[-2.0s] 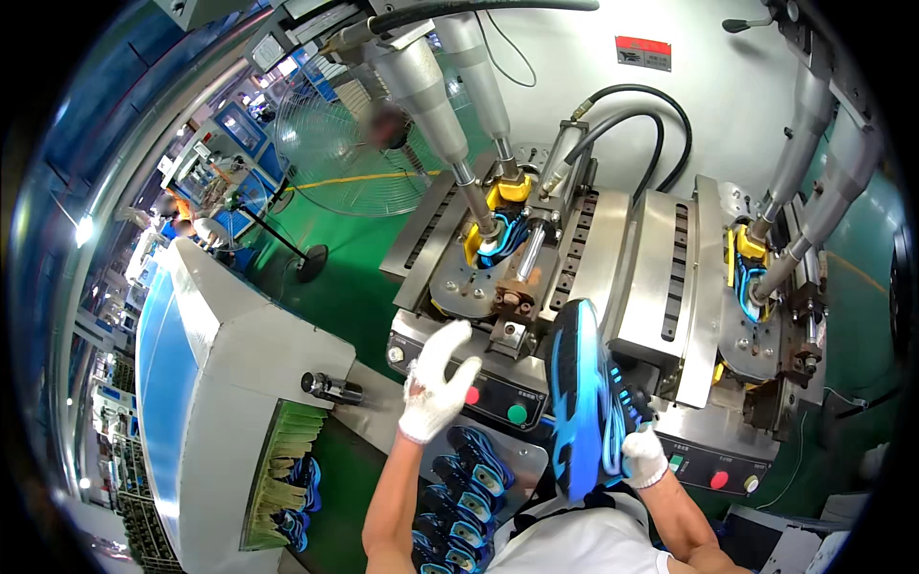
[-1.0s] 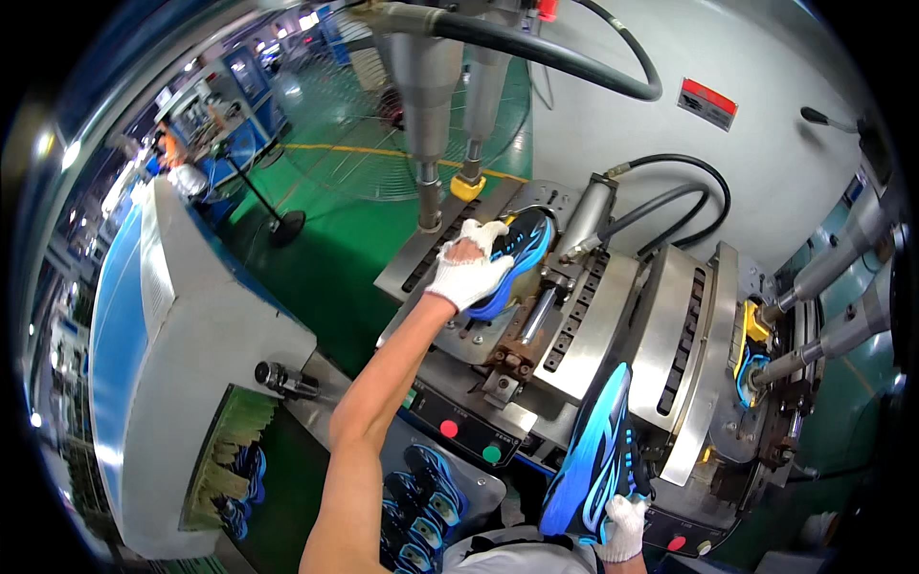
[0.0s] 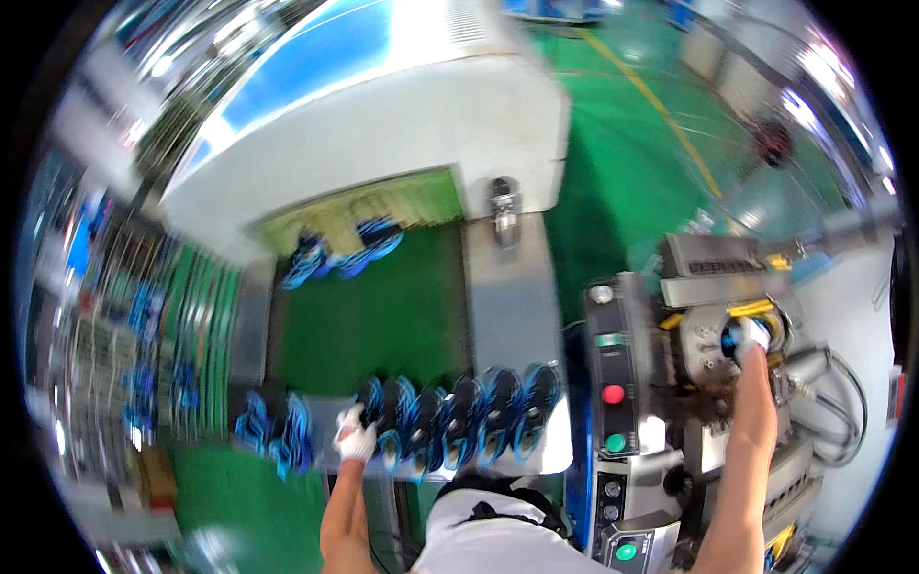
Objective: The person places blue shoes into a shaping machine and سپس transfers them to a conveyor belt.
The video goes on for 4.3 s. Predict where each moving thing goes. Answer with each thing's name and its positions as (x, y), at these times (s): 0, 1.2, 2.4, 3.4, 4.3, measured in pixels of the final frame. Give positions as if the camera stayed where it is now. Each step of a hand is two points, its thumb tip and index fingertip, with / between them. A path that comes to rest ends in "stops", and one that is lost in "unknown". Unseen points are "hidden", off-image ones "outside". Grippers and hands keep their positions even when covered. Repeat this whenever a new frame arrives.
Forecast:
blue and black sneaker: (366, 409) (308, 393) hidden hidden hidden
blue and black sneaker: (741, 337) (763, 320) stops
blue and black sneaker: (395, 420) (377, 420) outside hidden hidden
blue and black sneaker: (306, 263) (306, 263) (306, 263) (306, 263) (383, 388)
left hand: (371, 427)/(356, 407) (326, 410)/(316, 387) outside (310, 339)/(302, 338) (367, 387)/(371, 380)
right hand: (741, 312)/(740, 316) (387, 436)/(422, 425) outside (497, 527)/(516, 522) (387, 433)/(409, 413)

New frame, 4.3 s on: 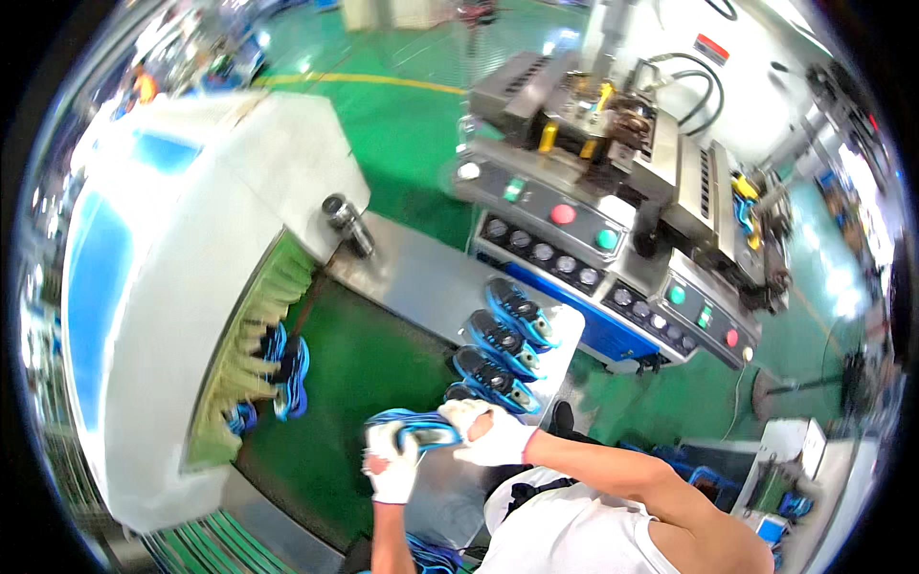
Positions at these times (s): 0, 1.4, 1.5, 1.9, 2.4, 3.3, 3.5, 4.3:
blue and black sneaker: (745, 214) (733, 216) (737, 214) (581, 348) (435, 450) (443, 431) stops
blue and black sneaker: (414, 430) (759, 336) (774, 301) (714, 209) (706, 207) (729, 214) stops
blue and black sneaker: (293, 379) (293, 379) (293, 379) (293, 379) (293, 379) (310, 387) (357, 410) (669, 272)
left hand: (406, 437)/(401, 430) (729, 213)/(719, 207) (730, 222)/(715, 214) (579, 386)/(553, 367) (459, 450)/(422, 460) (321, 395)/(306, 393) (364, 412)/(343, 404) (577, 275)/(559, 242)
right hand: (462, 440)/(454, 410) (734, 379)/(737, 376) (752, 340)/(755, 338) (700, 217)/(705, 221) (700, 220)/(711, 207) (629, 392)/(640, 359) (596, 404)/(607, 376) (701, 284)/(650, 271)

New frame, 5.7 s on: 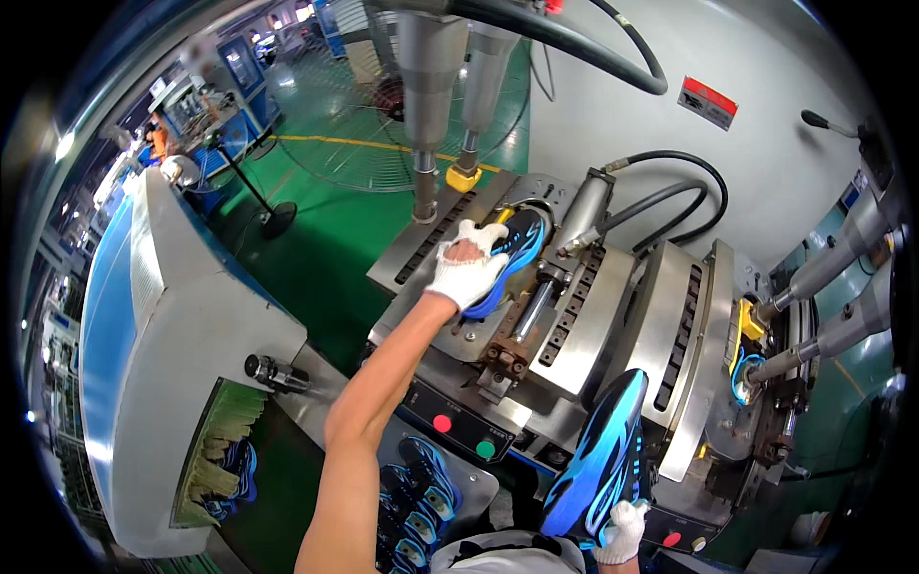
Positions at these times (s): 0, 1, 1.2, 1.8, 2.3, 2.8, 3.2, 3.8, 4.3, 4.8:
blue and black sneaker: (507, 261) (344, 551) outside (347, 558) (313, 556) outside hidden hidden hidden hidden
blue and black sneaker: (359, 553) (359, 553) (359, 553) (369, 551) (358, 552) outside hidden hidden hidden hidden
blue and black sneaker: (603, 462) (555, 235) (491, 277) (516, 236) stops
left hand: (499, 262)/(496, 237) (359, 557)/(339, 552) outside (370, 559)/(347, 557) (322, 568)/(303, 557) outside unknown
right hand: (603, 496)/(600, 480) (529, 225)/(535, 228) (464, 296)/(486, 262) (390, 564)/(372, 530) (363, 562)/(371, 543) outside unknown

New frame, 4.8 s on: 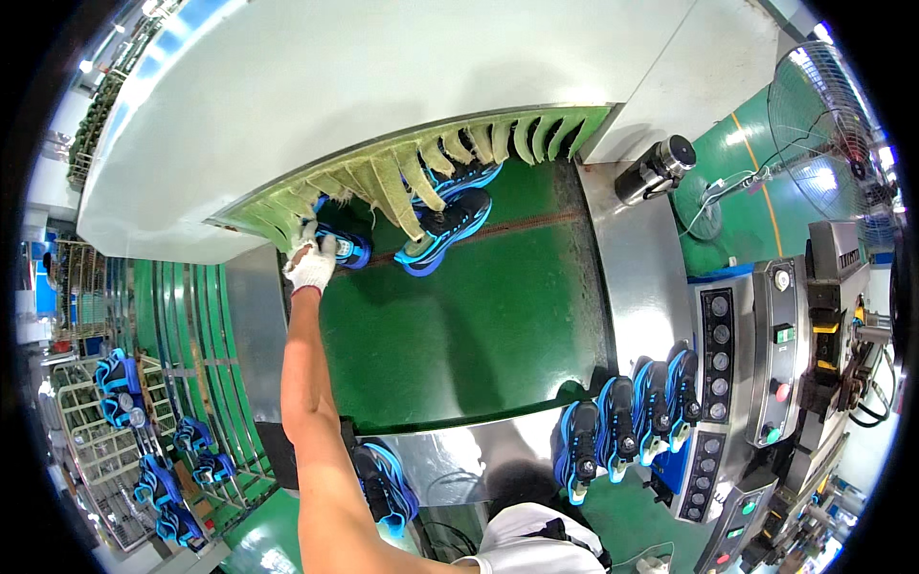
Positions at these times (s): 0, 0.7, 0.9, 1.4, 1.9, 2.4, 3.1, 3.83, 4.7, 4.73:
blue and black sneaker: (797, 503) (797, 503) (797, 503) (797, 503) (796, 493) (706, 491) (545, 423) (550, 446) stops
blue and black sneaker: (339, 244) (656, 481) (749, 538) outside outside (788, 488) (805, 502) stops
blue and black sneaker: (444, 232) (444, 232) (444, 232) (444, 232) (444, 232) (444, 232) (444, 232) (458, 239) (672, 491) (690, 495)
left hand: (330, 239)/(311, 219) (603, 468)/(612, 458) (714, 531)/(729, 520) (783, 512)/(797, 484) (797, 489)/(799, 474) (679, 507)/(684, 467) (543, 452)/(516, 430) (455, 253)/(440, 227) (643, 467)/(672, 448) (661, 471)/(692, 451)
right hand: (639, 558)/(644, 557) (599, 465)/(610, 452) (685, 521)/(707, 501) outside outside (787, 481)/(783, 485) (743, 480)/(771, 480) (563, 507)/(570, 499) (692, 519)/(662, 482) (698, 518)/(676, 480)

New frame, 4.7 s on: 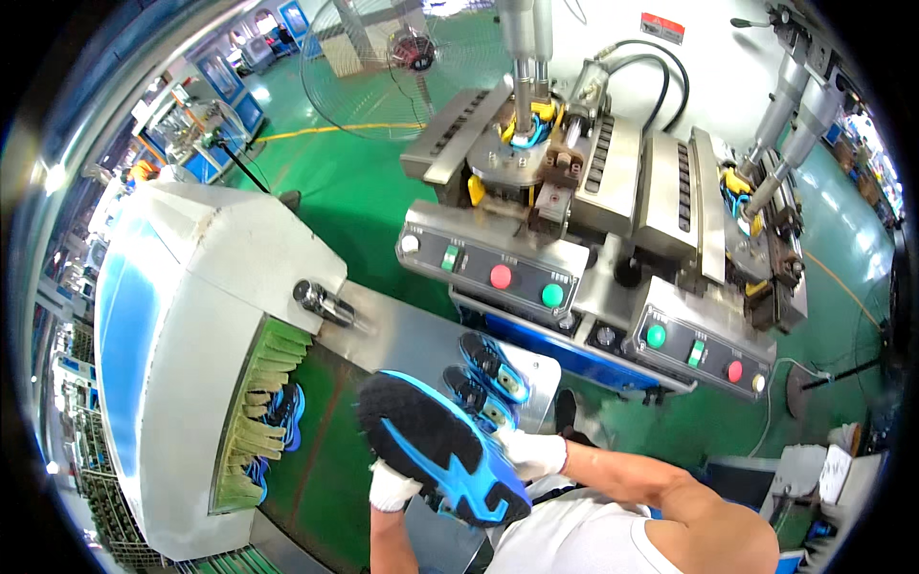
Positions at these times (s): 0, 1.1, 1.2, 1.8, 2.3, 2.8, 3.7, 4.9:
blue and black sneaker: (428, 492) (428, 492) (428, 492) (428, 492) (428, 492) (428, 492) (441, 482) outside
blue and black sneaker: (528, 132) (527, 151) (527, 161) (377, 321) (398, 518) (407, 513) (384, 503) (813, 531)
blue and black sneaker: (442, 448) (654, 303) (648, 297) (500, 158) (526, 166) (516, 144) stops
left hand: (427, 451)/(424, 421) (526, 170)/(525, 151) (532, 161)/(529, 146) (387, 356)/(369, 337) (412, 531)/(391, 527) (441, 507)/(414, 527) (403, 525)/(374, 515) (797, 543)/(811, 518)
right hand: (505, 445)/(468, 439) (666, 341)/(654, 333) (665, 344)/(656, 339) (512, 151)/(510, 151) (517, 163)/(524, 162) (537, 307)/(524, 262) (453, 495)/(458, 459) unknown

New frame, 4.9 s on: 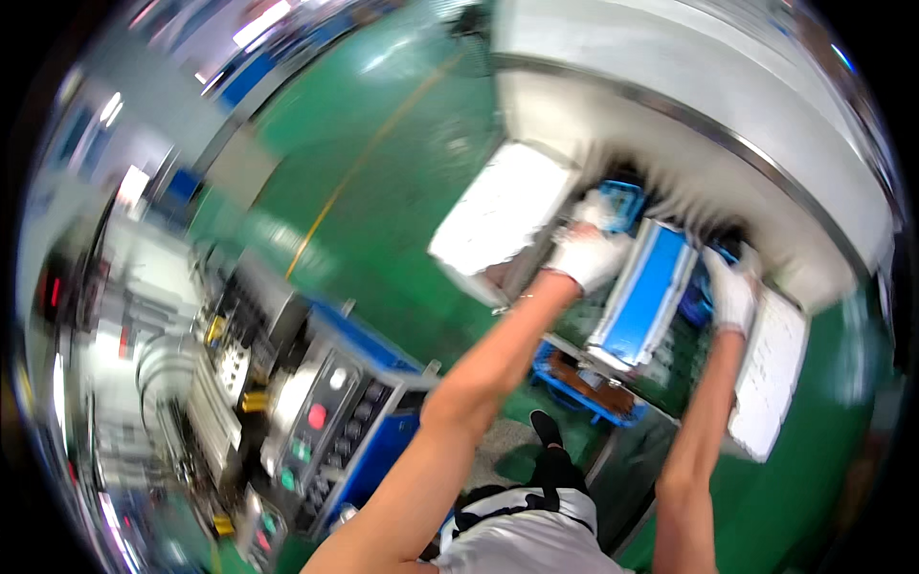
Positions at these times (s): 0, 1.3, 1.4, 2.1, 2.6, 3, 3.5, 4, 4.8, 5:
blue and black sneaker: (714, 280) hidden hidden (711, 245) (711, 245) (711, 245) hidden hidden hidden hidden
blue and black sneaker: (615, 205) hidden hidden (611, 177) (611, 177) (611, 177) (611, 177) hidden hidden hidden
blue and black sneaker: (225, 323) (225, 323) (225, 323) (225, 323) (225, 323) (261, 318) (234, 449) outside outside outside
blue and black sneaker: hidden outside outside outside (282, 400) (336, 378) (188, 347) (227, 337) (211, 457) (211, 457)
left hand: (621, 243)/(595, 205) outside outside (322, 565)/(310, 561) (251, 349)/(241, 351) (264, 313)/(257, 320) (263, 471)/(251, 463) outside outside outside
right hand: (711, 254)/(743, 248) (420, 458)/(416, 440) (407, 472)/(406, 454) (335, 565)/(320, 553) (365, 418)/(366, 398) (390, 414)/(401, 393) (244, 321)/(252, 312) (265, 317)/(273, 298) (357, 498)/(326, 483) (378, 510)/(350, 498)

